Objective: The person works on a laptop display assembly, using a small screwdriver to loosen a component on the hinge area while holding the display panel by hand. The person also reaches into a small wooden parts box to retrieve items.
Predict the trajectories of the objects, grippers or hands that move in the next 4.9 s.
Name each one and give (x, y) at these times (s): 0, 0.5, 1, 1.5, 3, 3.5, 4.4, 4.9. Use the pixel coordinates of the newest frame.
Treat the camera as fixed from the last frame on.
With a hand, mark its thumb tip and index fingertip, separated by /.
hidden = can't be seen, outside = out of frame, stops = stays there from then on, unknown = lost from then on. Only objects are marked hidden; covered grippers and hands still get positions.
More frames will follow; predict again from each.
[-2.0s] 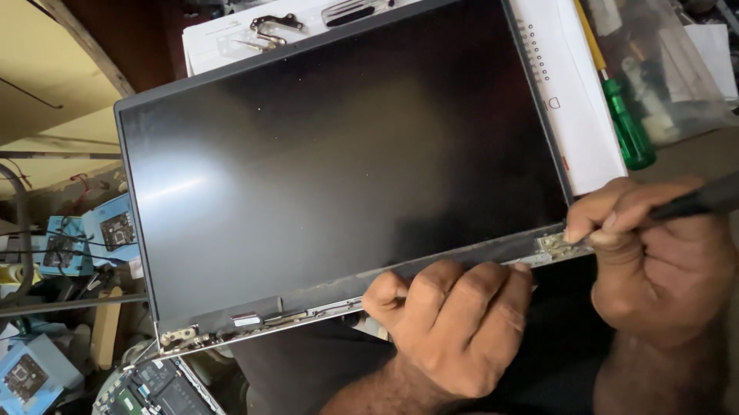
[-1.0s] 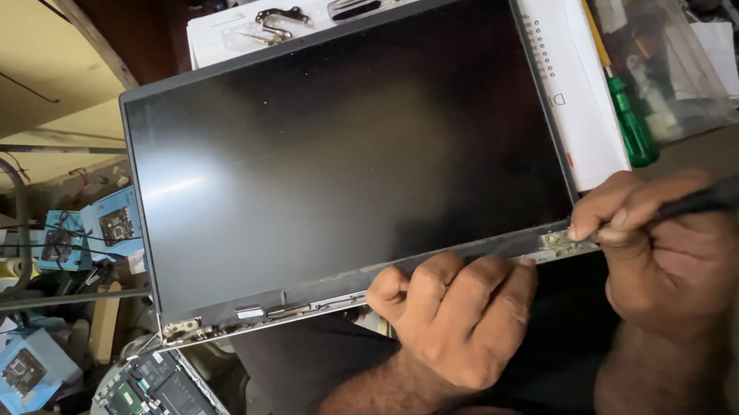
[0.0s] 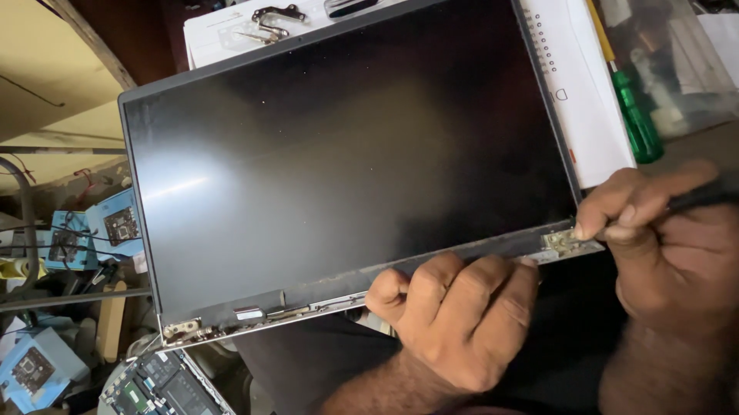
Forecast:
small black-handled screwdriver: (678, 203) (672, 200) (673, 194) (675, 204) (682, 269) (677, 245) (678, 223) (665, 194)
left hand: (528, 258)/(522, 258) (535, 254)/(530, 251) (529, 259)/(527, 253) (535, 257)/(525, 255) (528, 251)/(525, 245) (519, 259)/(528, 251) (523, 266)/(520, 254) (527, 274)/(522, 260)
right hand: (604, 218)/(631, 208) (612, 219)/(628, 207) (620, 214)/(638, 197) (613, 219)/(634, 208) (600, 232)/(615, 255) (614, 218)/(630, 238) (607, 212)/(624, 224) (609, 206)/(622, 196)

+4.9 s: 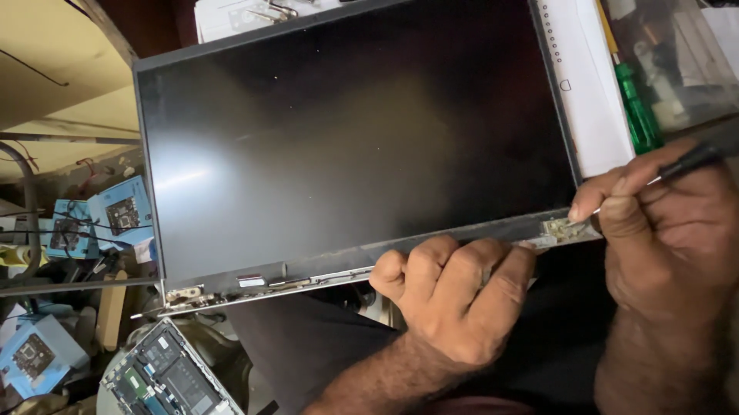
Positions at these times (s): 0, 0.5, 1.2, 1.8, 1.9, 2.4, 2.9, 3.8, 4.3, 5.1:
small black-handled screwdriver: (664, 176) (664, 182) (672, 200) (665, 178) (667, 184) (664, 182) (671, 182) (670, 160) (714, 200) (731, 264)
right hand: (609, 189)/(623, 179) (617, 189)/(632, 194) (606, 203)/(622, 196) (618, 186)/(632, 189) (614, 191)/(628, 188) (616, 191)/(631, 195) (624, 190)/(639, 189) (626, 190)/(635, 200) (687, 194)/(696, 192) (727, 280)/(713, 254)

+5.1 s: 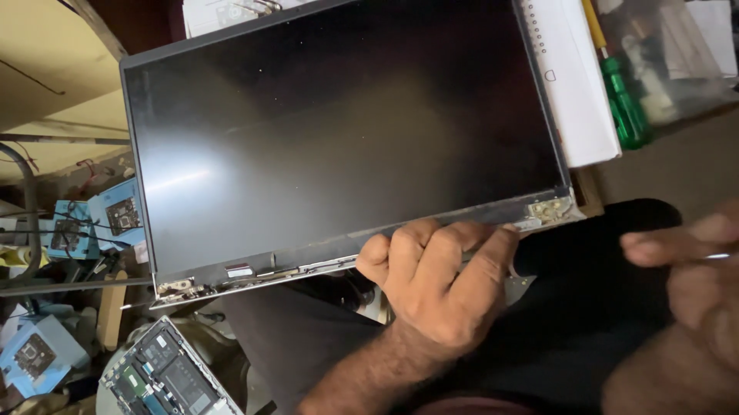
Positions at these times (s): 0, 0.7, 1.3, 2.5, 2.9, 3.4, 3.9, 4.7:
small black-handled screwdriver: (718, 256) (677, 231) (656, 221) (655, 213) (650, 182) (646, 158) (649, 172) (653, 172)
left hand: (511, 229)/(510, 219) (505, 242)/(508, 228) (509, 238)/(504, 234) (510, 242)/(500, 236) (518, 239)/(502, 234) (520, 234)/(505, 231) stops
right hand: (715, 272)/(701, 247) (620, 210)/(655, 211) (587, 202)/(617, 204) (598, 201)/(629, 202) (601, 193)/(620, 185) (611, 179)/(622, 173) (599, 191)/(618, 175) (614, 185)/(625, 173)

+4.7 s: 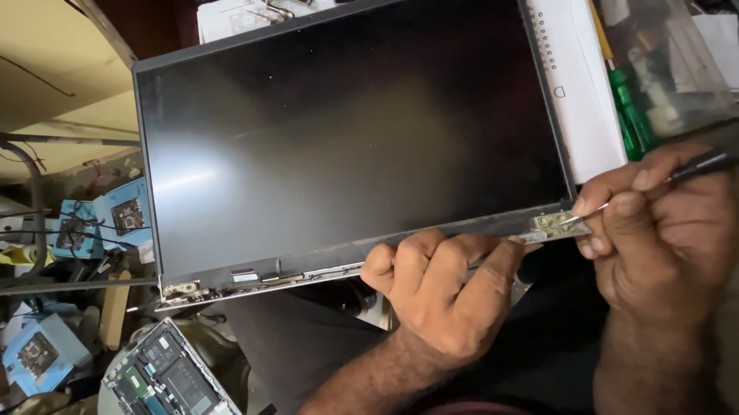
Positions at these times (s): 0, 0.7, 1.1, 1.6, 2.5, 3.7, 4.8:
laptop display assembly: (353, 143) (353, 143) (353, 143) (350, 145) (353, 143) (355, 146) (374, 135)
small black-handled screwdriver: (667, 180) (664, 184) (662, 185) (658, 185) (674, 208) (666, 221) outside
left hand: (528, 239)/(515, 234) (533, 243)/(515, 236) (536, 240)/(515, 238) (536, 240)/(513, 238) (533, 244)/(512, 238) (507, 248)/(513, 235) (539, 249)/(533, 223)
right hand: (626, 193)/(637, 180) (624, 200)/(638, 184) (621, 201)/(638, 187) (615, 200)/(633, 188) (617, 217)/(645, 202) (612, 215)/(642, 205) (689, 201)/(712, 198)

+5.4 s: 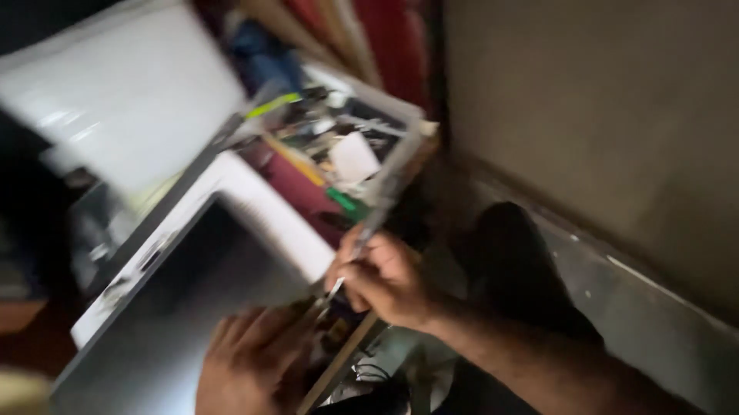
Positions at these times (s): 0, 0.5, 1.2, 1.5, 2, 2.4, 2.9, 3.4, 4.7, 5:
laptop display assembly: (185, 334) (167, 287) (168, 288) (162, 300) (144, 340) (165, 308) (183, 316) (190, 317) stops
small black-handled screwdriver: (366, 236) (376, 213) (377, 218) (376, 222) (370, 220) (387, 210) (390, 216) (390, 224) (351, 260) (351, 259)
left hand: (305, 350)/(315, 312) (247, 329)/(271, 317) (272, 327)/(292, 310) (281, 341)/(283, 332) (255, 341)/(275, 316) (249, 309)/(262, 294) (220, 312)/(237, 308) outside/(357, 407) (411, 367)/(398, 344) (410, 368)/(399, 347)
right hand: (347, 263)/(348, 254) (351, 245)/(358, 240) (355, 247)/(357, 241) (357, 251)/(360, 245) (352, 251)/(353, 238) (358, 242)/(362, 230) (373, 237)/(381, 229) (375, 245)/(382, 239) (336, 270)/(343, 255) (339, 268)/(339, 256)

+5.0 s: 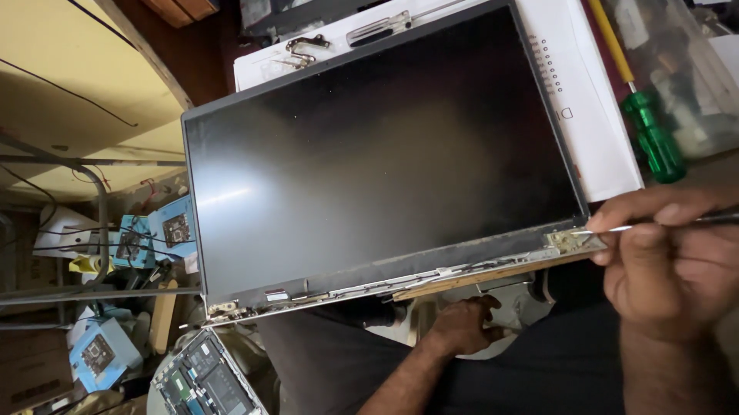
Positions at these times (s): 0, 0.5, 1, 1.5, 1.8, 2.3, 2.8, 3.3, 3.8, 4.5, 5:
laptop display assembly: (382, 166) (382, 166) (382, 166) (376, 167) (386, 164) (377, 169) (372, 170) (374, 167) (371, 166) (375, 170) (368, 174)
small black-handled screwdriver: (691, 220) (689, 213) (690, 237) (655, 207) (665, 209) (666, 204) (674, 213) (686, 234) (694, 274) (686, 257) (676, 213)
left hand: (508, 334)/(496, 305) (509, 334)/(496, 305) (511, 336)/(503, 307) (535, 349)/(524, 349) (550, 277)/(522, 259) (535, 257)/(523, 255) (530, 251)/(520, 253) (530, 263)/(522, 258) (524, 261)/(521, 251) (519, 265)/(522, 250) (516, 254)/(519, 255)
right hand: (644, 220)/(663, 205) (651, 220)/(666, 204) (637, 229)/(660, 219) (607, 225)/(629, 208) (612, 224)/(633, 209) (619, 230)/(636, 212) (619, 229)/(642, 210) (628, 237)/(651, 225) (624, 249)/(644, 238) (639, 245)/(665, 231) (633, 218)/(655, 202)

